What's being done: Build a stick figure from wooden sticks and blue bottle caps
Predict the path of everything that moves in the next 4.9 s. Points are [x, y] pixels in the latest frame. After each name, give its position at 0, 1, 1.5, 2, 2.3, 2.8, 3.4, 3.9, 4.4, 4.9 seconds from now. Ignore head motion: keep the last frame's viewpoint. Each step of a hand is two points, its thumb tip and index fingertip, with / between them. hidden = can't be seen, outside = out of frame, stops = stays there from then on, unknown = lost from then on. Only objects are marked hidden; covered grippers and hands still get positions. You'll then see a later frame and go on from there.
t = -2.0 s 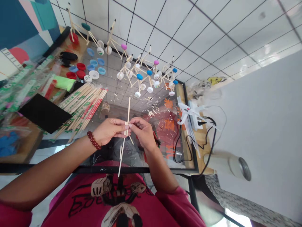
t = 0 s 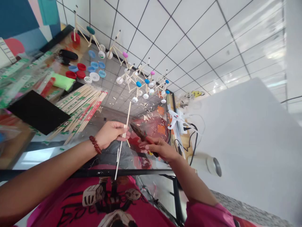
red-handled pliers: [144, 137] [140, 137] [142, 139] [139, 141] [137, 139] [130, 134] [127, 133] [125, 133] [134, 134] [140, 135]
bunch of short wooden stick pieces: [125, 131] [125, 131] [126, 134] [126, 139] [126, 137] [124, 132] [120, 129] [118, 127] [118, 119] [118, 117]
wooden stick: [128, 119] [128, 118] [132, 122] [132, 128] [132, 125] [132, 119] [128, 115] [128, 113] [135, 110] [135, 110]
left hand: [133, 130]/[129, 131] [134, 130]/[129, 131] [135, 135]/[130, 135] [135, 139]/[130, 141] [133, 137]/[130, 138] [131, 130]/[128, 136] [125, 125]/[122, 132] [123, 126]/[121, 129] [126, 118]/[122, 118] [121, 116]/[121, 115]
right hand: [144, 148]/[141, 147] [150, 154]/[140, 145] [153, 157]/[139, 146] [148, 155]/[135, 148] [150, 152]/[141, 149] [142, 140]/[137, 131] [136, 138]/[134, 135] [133, 137]/[130, 135] unknown

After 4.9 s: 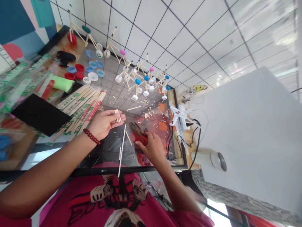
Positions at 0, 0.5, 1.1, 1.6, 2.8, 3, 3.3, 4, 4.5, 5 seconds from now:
red-handled pliers: [140, 133] [139, 133] [144, 142] stops
bunch of short wooden stick pieces: [118, 116] [117, 115] [117, 116] [120, 122] [123, 126] [121, 123] [121, 121] [121, 122] stops
wooden stick: [134, 108] [134, 108] [132, 110] [128, 124] [125, 127] [125, 122] [123, 122] [125, 121] [126, 119] [125, 118]
left hand: [121, 115]/[121, 114] [121, 114]/[121, 113] [122, 116]/[121, 115] [128, 121]/[124, 122] [132, 128]/[127, 126] [130, 123]/[126, 123] [129, 121]/[125, 120] [128, 123]/[125, 121] [130, 125]/[127, 122] [131, 125]/[127, 123]
right hand: [137, 141]/[143, 135] [135, 143]/[139, 136] [138, 111]/[135, 111] [135, 117]/[130, 120] [130, 120]/[126, 121] [124, 125]/[123, 113] [118, 128]/[120, 114] [120, 129]/[117, 117] [123, 118]/[125, 116] [121, 118]/[125, 116]

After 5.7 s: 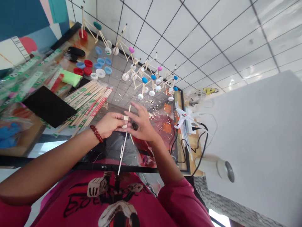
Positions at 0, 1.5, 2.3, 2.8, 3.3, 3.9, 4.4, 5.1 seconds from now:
red-handled pliers: [142, 144] [145, 131] [143, 133] [143, 130] [141, 127] [139, 123] [141, 130] [137, 135]
bunch of short wooden stick pieces: [126, 122] [126, 123] [126, 128] [127, 127] [125, 124] [125, 122] [122, 113] [124, 116]
wooden stick: [128, 115] [130, 117] [131, 122] [133, 121] [131, 117] hidden hidden hidden
left hand: [132, 123]/[129, 121] [133, 126]/[130, 124] [136, 130]/[130, 129] [134, 130]/[130, 130] [130, 127]/[127, 128] [132, 125]/[128, 125] [129, 113]/[126, 112] [130, 116]/[127, 115]
right hand: [124, 128]/[123, 114] [156, 150]/[144, 141] [149, 147]/[140, 139] [147, 139]/[145, 137] unknown

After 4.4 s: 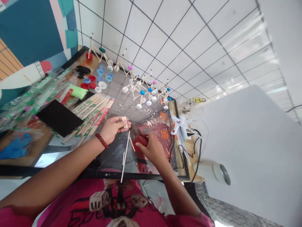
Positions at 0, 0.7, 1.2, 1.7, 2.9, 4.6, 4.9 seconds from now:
red-handled pliers: [141, 137] [137, 142] hidden hidden hidden hidden hidden
bunch of short wooden stick pieces: [125, 122] [126, 124] [127, 131] [118, 137] [116, 139] stops
left hand: [131, 122]/[128, 121] [131, 124]/[129, 123] [127, 115]/[127, 112] [108, 78]/[110, 78] [83, 70]/[89, 65] [96, 68]/[101, 68] [98, 69]/[99, 68]
right hand: [138, 144]/[143, 136] [133, 145]/[136, 136] [125, 132]/[124, 139] [120, 140]/[120, 142] stops

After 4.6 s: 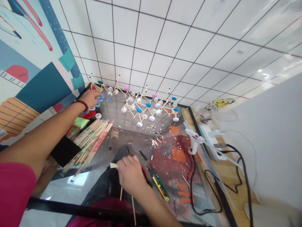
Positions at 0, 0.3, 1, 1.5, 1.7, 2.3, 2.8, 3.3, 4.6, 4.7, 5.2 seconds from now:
red-handled pliers: hidden hidden hidden hidden hidden [136, 168] [135, 164] [168, 163] [169, 170] stops
bunch of short wooden stick pieces: [114, 165] [113, 165] [117, 164] [130, 157] [126, 157] [114, 142] [116, 143] [115, 143] [104, 136] [104, 136] [99, 134]
long wooden chopstick: [134, 208] [134, 208] [134, 208] [134, 208] [134, 208] [134, 208] [123, 189] [112, 194] stops
yellow and black utility knife: [159, 185] [159, 185] [159, 185] [159, 185] [159, 185] [155, 183] [153, 188] [150, 194] stops
small black strip: [143, 156] [143, 156] [143, 156] [143, 156] [143, 156] [143, 156] [143, 156] [143, 156] [139, 163] [135, 167] hidden
right hand: [119, 167]/[119, 169] [118, 167]/[119, 170] [119, 165]/[119, 168] [127, 161]/[126, 168] [121, 163]/[123, 164] [150, 183]/[155, 177] [136, 177]/[139, 162] [165, 175]/[170, 165] [137, 162]/[135, 164] [129, 165]/[126, 165] [115, 155]/[115, 157]

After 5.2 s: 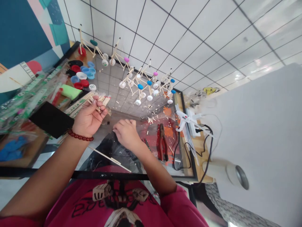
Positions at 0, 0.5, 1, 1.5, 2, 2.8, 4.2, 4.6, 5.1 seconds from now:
bunch of short wooden stick pieces: [97, 107] [98, 108] [108, 110] [124, 126] [124, 128] [126, 132] [122, 125] stops
left hand: [99, 99]/[97, 99] [102, 100]/[99, 100] [115, 112]/[114, 108] [129, 127]/[129, 126] [131, 128]/[131, 129] [135, 132]/[132, 136] [130, 125]/[126, 125] [127, 122]/[124, 123] [128, 124]/[124, 124]
right hand: [113, 130]/[112, 132] [124, 117]/[122, 119] [126, 120]/[120, 117] [119, 134]/[122, 116] [120, 136]/[122, 118] [120, 138]/[119, 123] [122, 136]/[123, 119] [126, 131]/[125, 130] [127, 131]/[124, 132]

